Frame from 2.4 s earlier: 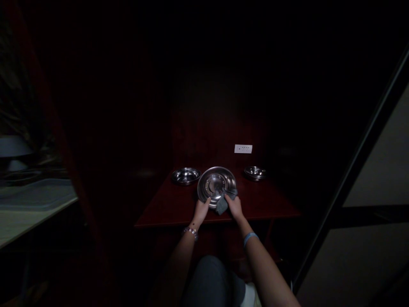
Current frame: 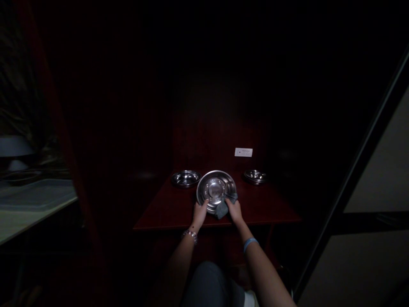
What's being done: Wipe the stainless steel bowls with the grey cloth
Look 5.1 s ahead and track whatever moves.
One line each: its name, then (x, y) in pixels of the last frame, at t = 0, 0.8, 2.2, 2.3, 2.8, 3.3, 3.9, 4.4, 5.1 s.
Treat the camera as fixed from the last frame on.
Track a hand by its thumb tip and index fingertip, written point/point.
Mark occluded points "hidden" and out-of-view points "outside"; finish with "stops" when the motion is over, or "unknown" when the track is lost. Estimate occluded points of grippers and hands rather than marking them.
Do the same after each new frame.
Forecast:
left hand: (209, 199)/(208, 195) (216, 201)/(217, 197) (212, 197)/(211, 192) (212, 197)/(212, 193) (218, 204)/(219, 197) (208, 196)/(207, 190) (219, 203)/(216, 195) unknown

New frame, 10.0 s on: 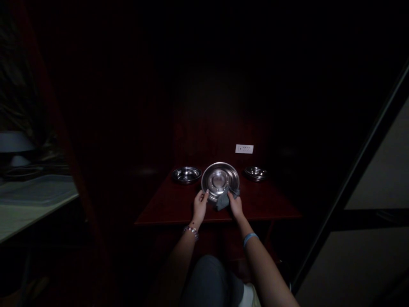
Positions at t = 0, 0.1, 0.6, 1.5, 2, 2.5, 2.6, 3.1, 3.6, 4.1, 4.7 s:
left hand: (210, 192)/(210, 195) (209, 192)/(210, 195) (219, 198)/(217, 201) (213, 194)/(214, 200) stops

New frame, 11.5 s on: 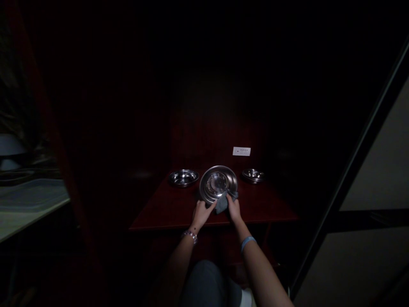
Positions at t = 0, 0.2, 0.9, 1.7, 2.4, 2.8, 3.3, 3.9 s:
left hand: (215, 202)/(212, 201) (215, 203)/(213, 204) (205, 196)/(206, 202) (216, 204)/(214, 205) (212, 200)/(212, 205) (206, 196)/(209, 200) (216, 203)/(213, 202) (215, 202)/(214, 201)

